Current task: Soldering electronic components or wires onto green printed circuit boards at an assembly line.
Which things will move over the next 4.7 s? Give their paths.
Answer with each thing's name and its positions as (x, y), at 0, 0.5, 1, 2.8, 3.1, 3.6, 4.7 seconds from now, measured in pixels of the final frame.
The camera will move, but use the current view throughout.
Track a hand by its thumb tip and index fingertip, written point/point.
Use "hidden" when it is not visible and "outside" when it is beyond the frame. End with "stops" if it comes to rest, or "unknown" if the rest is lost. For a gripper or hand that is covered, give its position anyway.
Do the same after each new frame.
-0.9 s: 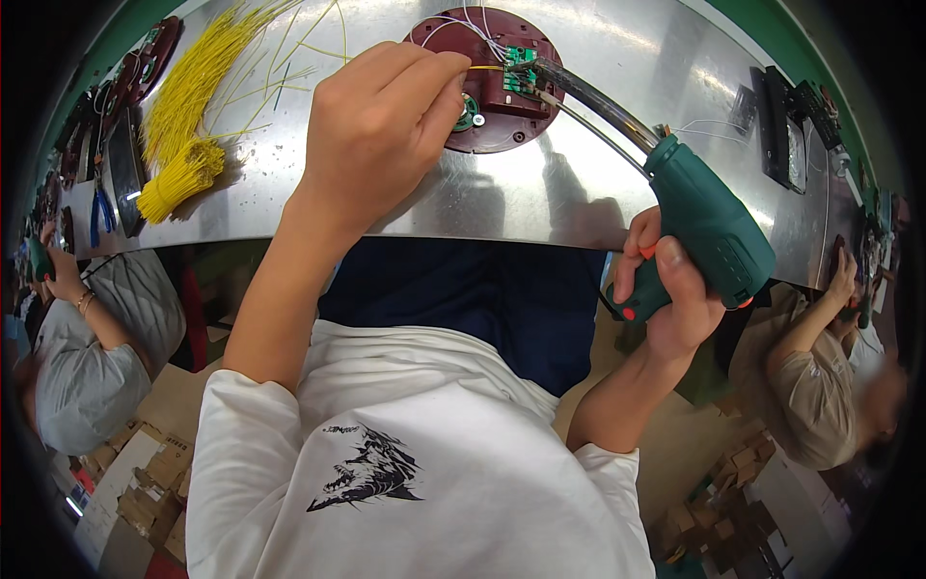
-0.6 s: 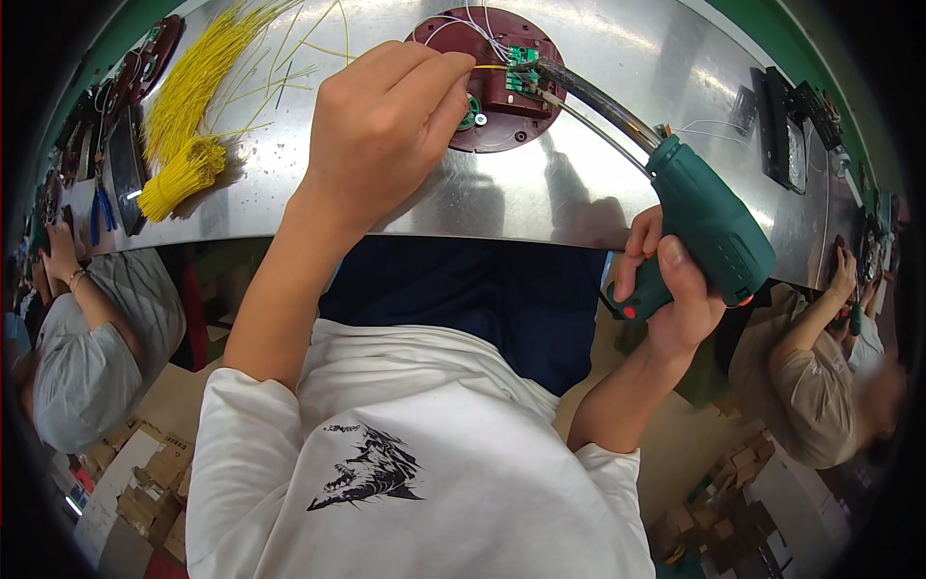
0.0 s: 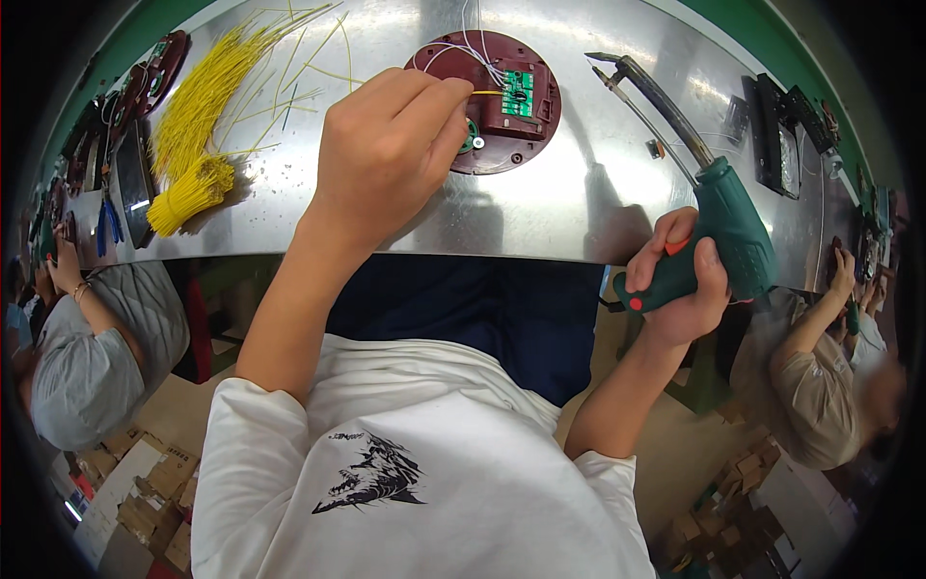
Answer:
green soldering gun: (723, 217) (732, 212) (733, 205) (670, 240) (673, 235) (671, 232) (743, 218)
left hand: (458, 106)/(466, 90) (457, 105)/(463, 92) (462, 112)/(452, 115) (465, 105)/(469, 91) stops
right hand: (713, 247)/(676, 236) (724, 236)/(681, 231) (725, 236)/(687, 228) (635, 281)/(635, 222) (634, 276)/(636, 222) (638, 268)/(629, 237) (726, 241)/(695, 215)

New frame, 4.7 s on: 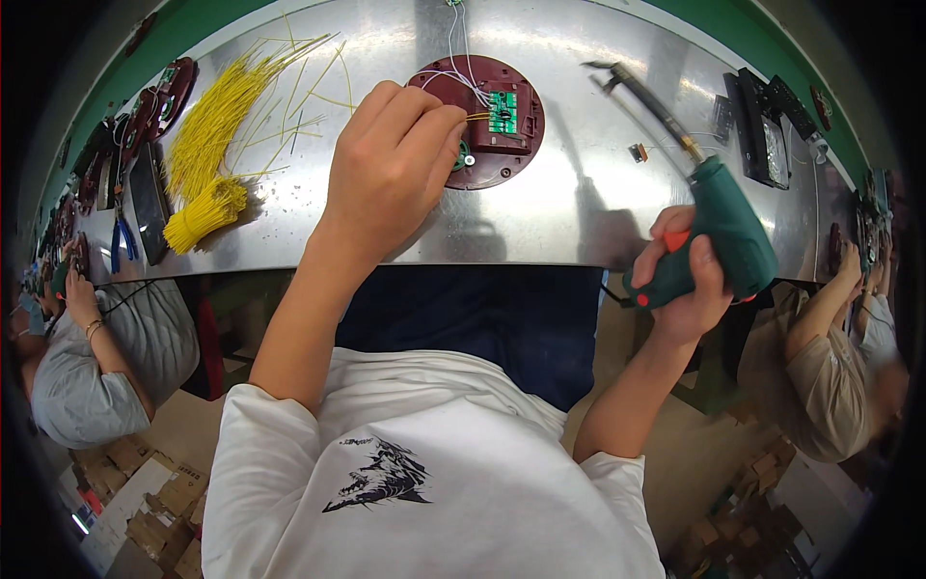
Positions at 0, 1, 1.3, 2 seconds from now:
green soldering gun: (722, 214) (749, 203) stops
right hand: (706, 238)/(676, 217) (738, 219)/(699, 200) stops

